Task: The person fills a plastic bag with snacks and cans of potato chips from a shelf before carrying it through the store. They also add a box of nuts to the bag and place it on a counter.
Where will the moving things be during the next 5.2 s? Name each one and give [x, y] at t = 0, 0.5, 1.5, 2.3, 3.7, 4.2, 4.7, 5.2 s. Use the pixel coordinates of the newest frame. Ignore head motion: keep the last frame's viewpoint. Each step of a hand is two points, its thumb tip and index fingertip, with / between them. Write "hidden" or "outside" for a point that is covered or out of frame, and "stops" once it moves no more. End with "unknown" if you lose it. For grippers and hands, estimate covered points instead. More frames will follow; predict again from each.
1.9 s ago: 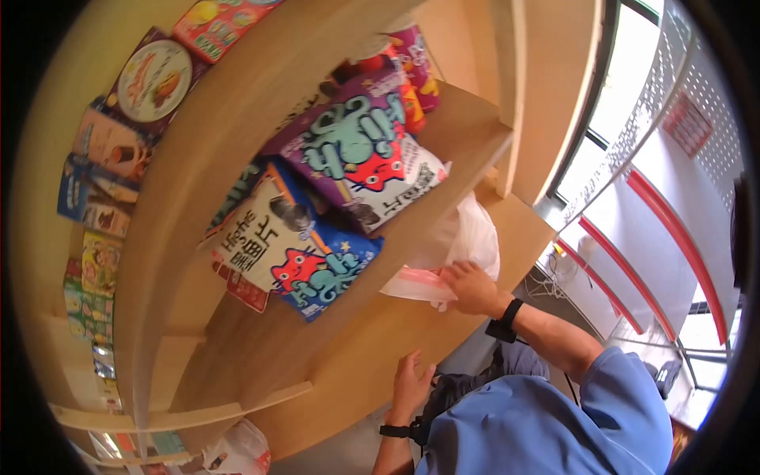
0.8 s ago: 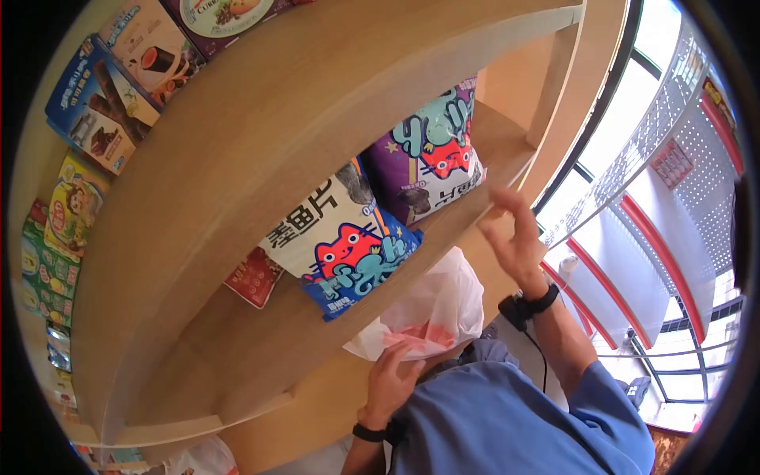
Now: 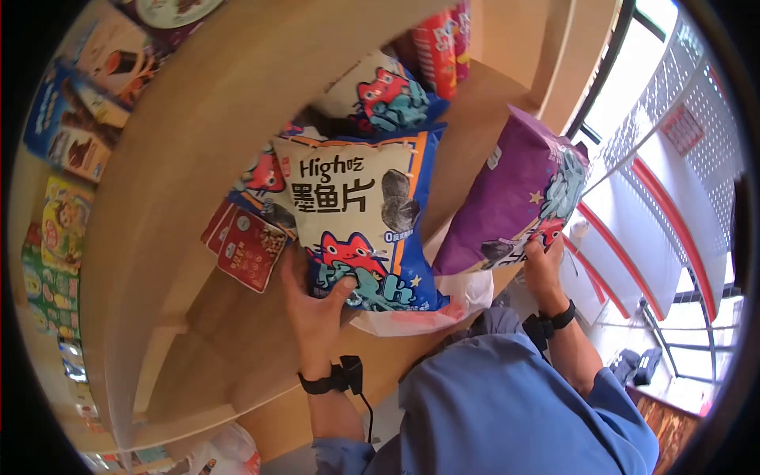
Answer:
white plastic bag with orange print: [445, 306] [445, 306] [445, 306] [503, 222] [523, 208] [526, 180] [499, 256] [445, 293]
purple snack bag: [517, 199] [443, 338] [456, 255] [452, 256] [452, 256] [452, 256] [452, 256] [426, 282]
blue and cream snack bag: [360, 220] [346, 352] [402, 316] [414, 304] [504, 245] [523, 202] [487, 245] [507, 304]
left hand: [346, 279]/[293, 248] [315, 367]/[303, 339] [346, 338]/[364, 328] [378, 325]/[383, 315] [402, 269]/[384, 268] [442, 275]/[446, 272] [402, 307]/[409, 314] [368, 325]/[369, 323]
right hand: [526, 240]/[530, 217] [478, 320]/[452, 313] [476, 275]/[480, 253] [487, 274]/[488, 276] [506, 280]/[517, 246] [508, 280]/[499, 244] [513, 253]/[512, 225] [450, 307]/[433, 302]

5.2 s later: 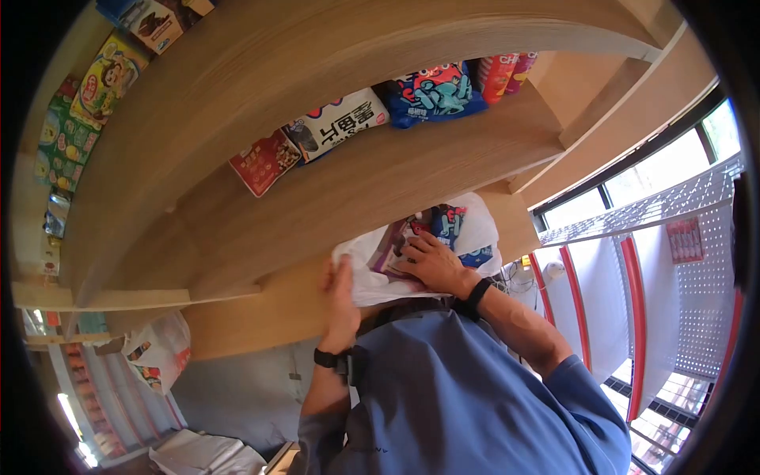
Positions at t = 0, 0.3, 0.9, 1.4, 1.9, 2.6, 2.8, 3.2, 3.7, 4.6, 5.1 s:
white plastic bag with orange print: [416, 252] [397, 258] [408, 265] [412, 268] [416, 260] [409, 257] [399, 258] [382, 258] [396, 251] [404, 248] [381, 256]
purple snack bag: [401, 246] [410, 247] [414, 274] [413, 277] [404, 264] [404, 264] [404, 264] [404, 264] [404, 264] hidden hidden
blue and cream snack bag: [430, 95] [430, 95] [430, 95] [430, 95] [430, 95] [421, 106] [424, 116] [481, 243] [445, 247] [386, 253] [375, 255]
left hand: [339, 259]/[340, 258] [306, 271]/[307, 270] [321, 290]/[323, 290] [333, 294]/[337, 289] [328, 281]/[336, 279] [322, 274]/[326, 265] [321, 269]/[324, 258] [335, 255]/[333, 240] [355, 260]/[354, 240] [332, 271]/[346, 244] [314, 268]/[319, 234]
right hand: [413, 275]/[400, 264] [432, 276]/[429, 274] [419, 278]/[415, 268] [427, 273]/[420, 262] [423, 279]/[417, 262] [438, 115]/[466, 85] [443, 134]/[456, 118] [506, 259]/[499, 233] [470, 258]/[473, 257] [389, 235]/[391, 220] [367, 252]/[367, 233]

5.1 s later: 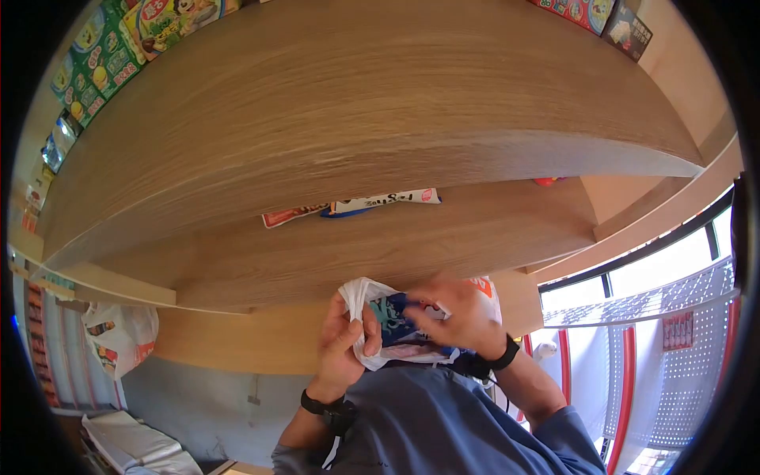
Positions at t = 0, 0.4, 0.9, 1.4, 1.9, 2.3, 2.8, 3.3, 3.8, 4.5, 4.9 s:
white plastic bag with orange print: [416, 321] [415, 329] [393, 325] [446, 305] [430, 326] [430, 313] [420, 318] [442, 316] [429, 313] [432, 313] [444, 310]
blue and cream snack bag: [382, 201] [379, 201] [457, 274] [441, 360] [471, 315] [445, 309] [450, 306] [460, 299] [447, 301] [429, 306] [434, 305]
left hand: [354, 325]/[361, 286] [347, 330]/[357, 293] [347, 320]/[353, 287] [367, 311]/[377, 278] [373, 333]/[392, 296] [354, 325]/[368, 294] [348, 321]/[325, 309] [410, 342]/[409, 327] [403, 340]/[393, 321] [397, 338]/[393, 329] [404, 328]/[394, 310]
right hand: [407, 316]/[414, 297] [409, 209]/[437, 168] [527, 294]/[507, 275] [496, 359]/[478, 347] [501, 323]/[502, 313] [475, 313]/[479, 303] [486, 298]/[486, 297] [493, 292]/[491, 292] [484, 292]/[482, 291] [467, 305]/[469, 298] [458, 309]/[470, 291]

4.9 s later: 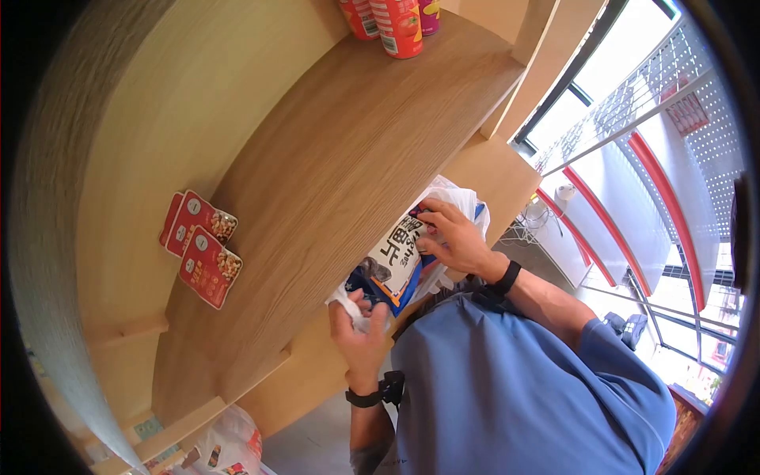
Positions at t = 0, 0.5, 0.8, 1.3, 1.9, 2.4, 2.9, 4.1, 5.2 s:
white plastic bag with orange print: [410, 255] [412, 241] [411, 243] [430, 230] [446, 224] [455, 213] [445, 232] stops
blue and cream snack bag: [395, 259] [413, 248] [414, 248] [411, 241] [435, 227] [431, 228] [456, 220] [449, 229] [449, 229]
purple potato chip can: [429, 17] [429, 17] [429, 17] [429, 17] [429, 17] [429, 17] hidden outside [409, 28]
red potato chip can: [399, 28] [399, 28] [399, 28] [399, 28] [399, 28] [399, 28] [399, 28] [399, 28] [394, 45]
left hand: [378, 305]/[358, 294] [409, 284]/[389, 255] [405, 283]/[385, 252] [407, 279]/[405, 248] [433, 264]/[444, 234] [400, 281]/[402, 269] [340, 329]/[361, 305] [295, 355]/[292, 321] [402, 53]/[334, 24]
right hand: [425, 243]/[423, 216] [478, 227]/[480, 205] [469, 238]/[469, 226] [521, 165]/[495, 203] [579, 172]/[546, 159] [564, 148]/[576, 123] [422, 265]/[415, 251] outside outside

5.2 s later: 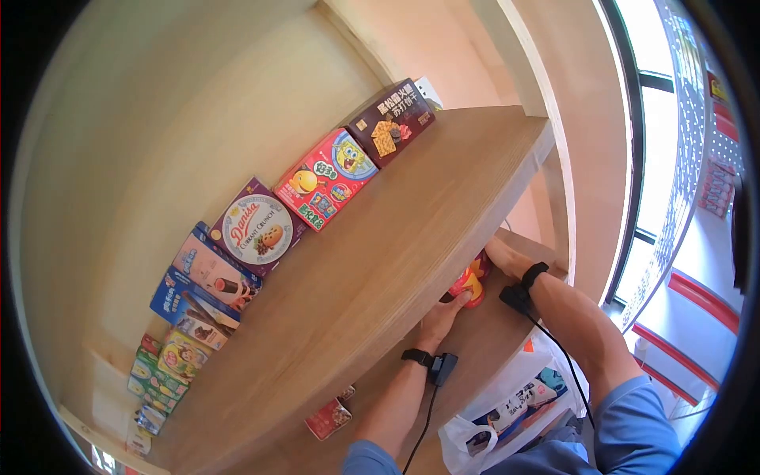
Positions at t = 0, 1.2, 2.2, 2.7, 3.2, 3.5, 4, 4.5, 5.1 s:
purple potato chip can: [480, 264] hidden [589, 451] [554, 439] [526, 455] [523, 454] [506, 466] [493, 471] [526, 463]
red potato chip can: [467, 286] [457, 311] [541, 440] [534, 460] [501, 471] [498, 473] outside outside outside
red potato chip can: hidden [426, 325] [538, 395] [508, 453] [485, 461] [472, 464] [460, 462] outside outside
red potato chip can: hidden hidden [603, 388] [521, 410] [505, 415] [496, 421] [483, 430] [475, 468] [503, 470]
left hand: [471, 293]/[428, 271] [461, 332]/[414, 300] outside/[528, 428] outside/[525, 450] outside/[510, 457] outside/[499, 459] outside/[478, 462] outside outside
right hand: [476, 220]/[462, 241] [447, 254]/[425, 272] [575, 445]/[583, 423] [558, 447]/[551, 439] outside/[538, 443] [544, 473]/[531, 447] outside/[518, 455] outside/[502, 468] [558, 470]/[536, 467]

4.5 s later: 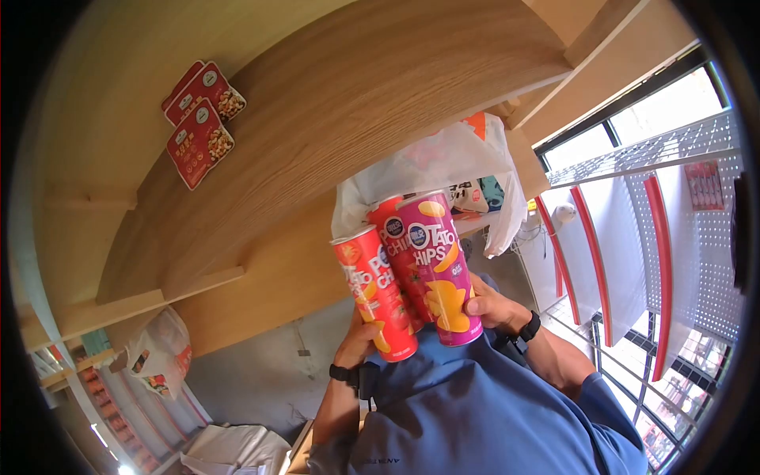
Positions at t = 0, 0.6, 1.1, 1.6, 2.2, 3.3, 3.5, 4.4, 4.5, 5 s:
white plastic bag with orange print: [433, 178] [433, 178] [433, 178] [433, 178] [433, 178] [449, 173] [450, 169] [437, 158] [434, 160] [407, 172]
purple potato chip can: [441, 268] [471, 271] [457, 279] [418, 259] [444, 244] [393, 176] [384, 162] stops
red potato chip can: [375, 294] [323, 314] [309, 266] [308, 240] stops
red potato chip can: [371, 267] [356, 298] [336, 250] [322, 216] stops
red potato chip can: [401, 255] [429, 270] [416, 271] [376, 259] [392, 265] [346, 282] [358, 264] [428, 220] [425, 205] [468, 143]
left hand: [377, 328]/[385, 287] [304, 340]/[358, 289] [307, 275]/[315, 259] [376, 252]/[369, 241] [400, 290]/[396, 246] [367, 328]/[361, 243] [384, 308]/[366, 231] [336, 313]/[342, 264] [351, 335]/[367, 290] [293, 314]/[322, 261]
right hand: [468, 310]/[430, 266] [507, 300]/[465, 280] [497, 298]/[454, 280] [429, 275]/[404, 250] [467, 276]/[452, 242] [399, 210]/[417, 173] [398, 233]/[416, 192] [457, 264]/[461, 200] [447, 255]/[450, 195] [467, 149]/[497, 126]

